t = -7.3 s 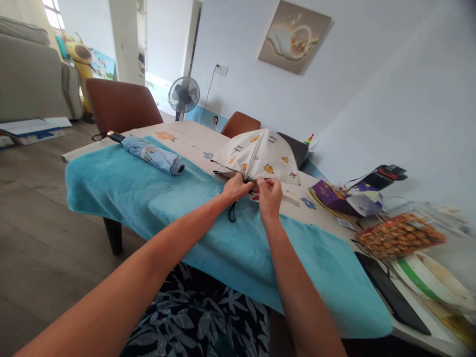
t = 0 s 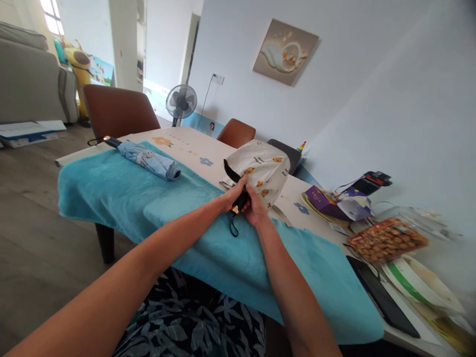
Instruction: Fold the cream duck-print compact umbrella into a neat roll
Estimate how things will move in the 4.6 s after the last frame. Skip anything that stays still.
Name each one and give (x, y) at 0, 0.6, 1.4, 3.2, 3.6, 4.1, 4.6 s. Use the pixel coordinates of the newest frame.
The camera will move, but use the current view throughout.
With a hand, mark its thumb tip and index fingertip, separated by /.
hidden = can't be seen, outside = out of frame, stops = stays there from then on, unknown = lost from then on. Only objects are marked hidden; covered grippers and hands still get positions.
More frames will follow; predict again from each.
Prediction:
cream duck-print umbrella: (257, 175) (273, 183) (253, 179) (276, 175) (275, 185) (270, 184) (276, 188)
left hand: (247, 175)/(249, 200) (243, 172)/(238, 178) (226, 167)/(230, 154) unknown
right hand: (246, 184)/(248, 197) (253, 192)/(254, 191) (249, 189)/(251, 194) (248, 190)/(251, 195) (253, 189)/(255, 193) (265, 185)/(255, 191) (268, 185)/(258, 192)

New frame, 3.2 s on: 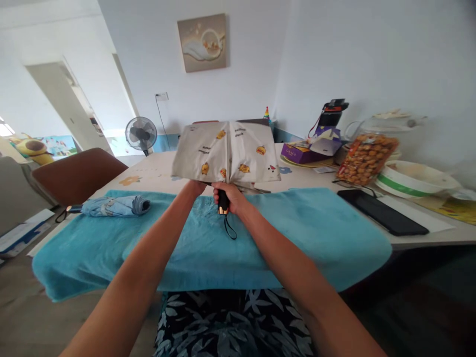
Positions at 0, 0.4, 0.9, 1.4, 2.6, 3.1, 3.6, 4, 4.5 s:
cream duck-print umbrella: (226, 159) (234, 167) (230, 169) (237, 170) (234, 171) (237, 161) (221, 159) (218, 164) (224, 163)
right hand: (211, 185)/(215, 188) (217, 181)/(221, 184) (226, 172)/(220, 182) (229, 170)/(224, 182) (223, 179)/(225, 183) unknown

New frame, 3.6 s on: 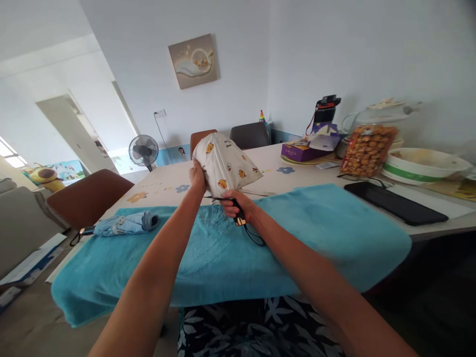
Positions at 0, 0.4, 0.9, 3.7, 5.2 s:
cream duck-print umbrella: (223, 169) (220, 173) (226, 171) (249, 181) (236, 179)

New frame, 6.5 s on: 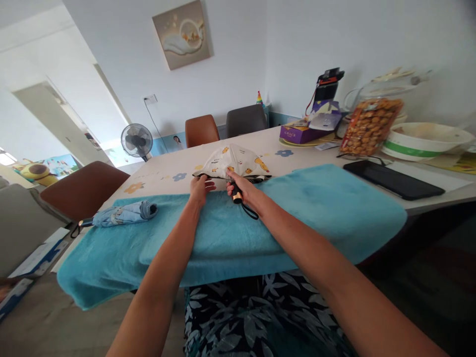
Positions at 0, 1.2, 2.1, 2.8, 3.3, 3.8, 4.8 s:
left hand: (207, 175)/(208, 175) (199, 178)/(195, 178) (206, 176)/(205, 176) (214, 180)/(210, 173) (219, 181)/(217, 175) (216, 169)/(218, 174) (222, 177)/(222, 175)

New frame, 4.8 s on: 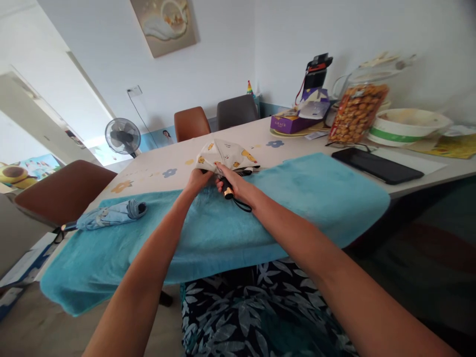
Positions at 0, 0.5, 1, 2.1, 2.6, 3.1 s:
left hand: (213, 171)/(213, 169) (214, 170)/(214, 166) (219, 177)/(219, 173) (210, 165)/(211, 172) (205, 163)/(208, 165) (205, 168)/(208, 170)
right hand: (215, 163)/(215, 173) (218, 161)/(214, 173) (222, 161)/(215, 173) (212, 169)/(214, 174) (214, 176)/(215, 174) unknown

